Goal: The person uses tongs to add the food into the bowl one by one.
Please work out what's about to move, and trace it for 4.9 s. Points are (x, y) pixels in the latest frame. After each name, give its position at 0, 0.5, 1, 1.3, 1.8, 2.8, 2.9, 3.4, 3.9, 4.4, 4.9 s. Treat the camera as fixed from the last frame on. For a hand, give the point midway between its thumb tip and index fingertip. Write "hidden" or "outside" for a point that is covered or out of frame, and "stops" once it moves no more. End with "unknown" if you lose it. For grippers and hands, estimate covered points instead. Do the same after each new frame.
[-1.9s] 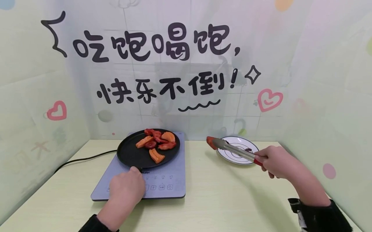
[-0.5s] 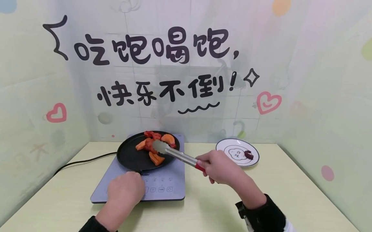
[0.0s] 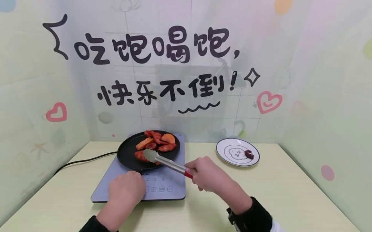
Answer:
metal tongs with red handle: (173, 166) (171, 167) (183, 155) (193, 148) (235, 135) (274, 158) (274, 160) (275, 165) (272, 165) (260, 163) (260, 162)
dark purple meat piece: (249, 155) (249, 155) (249, 155) (249, 155) (249, 155) (249, 155) (249, 155) (252, 157) (251, 157) (239, 153) (239, 153)
right hand: (181, 174) (180, 177) (191, 167) (201, 159) (240, 148) (277, 166) (278, 166) (278, 170) (274, 169) (262, 167) (263, 167)

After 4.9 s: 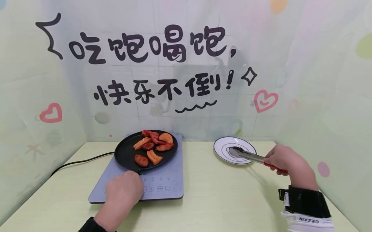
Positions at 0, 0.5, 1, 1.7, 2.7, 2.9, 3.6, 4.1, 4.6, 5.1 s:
metal tongs with red handle: (257, 159) (257, 156) (250, 144) (204, 136) (163, 153) (155, 157) (151, 163) (154, 162) (163, 154) (185, 146)
dark purple meat piece: (237, 150) (236, 148) (228, 131) (181, 120) (140, 138) (132, 142) (130, 152) (129, 156) stops
right hand: (260, 163) (261, 161) (254, 151) (210, 147) (171, 162) (162, 165) (158, 173) (160, 172) (168, 167) (191, 161)

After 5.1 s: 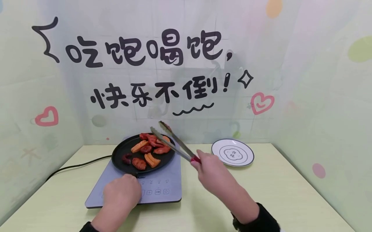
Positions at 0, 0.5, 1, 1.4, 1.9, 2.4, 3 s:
metal tongs with red handle: (183, 149) (224, 145) (248, 165) (250, 174) (249, 178) (247, 181) hidden
right hand: (188, 163) (228, 159) (250, 175) (249, 180) unknown

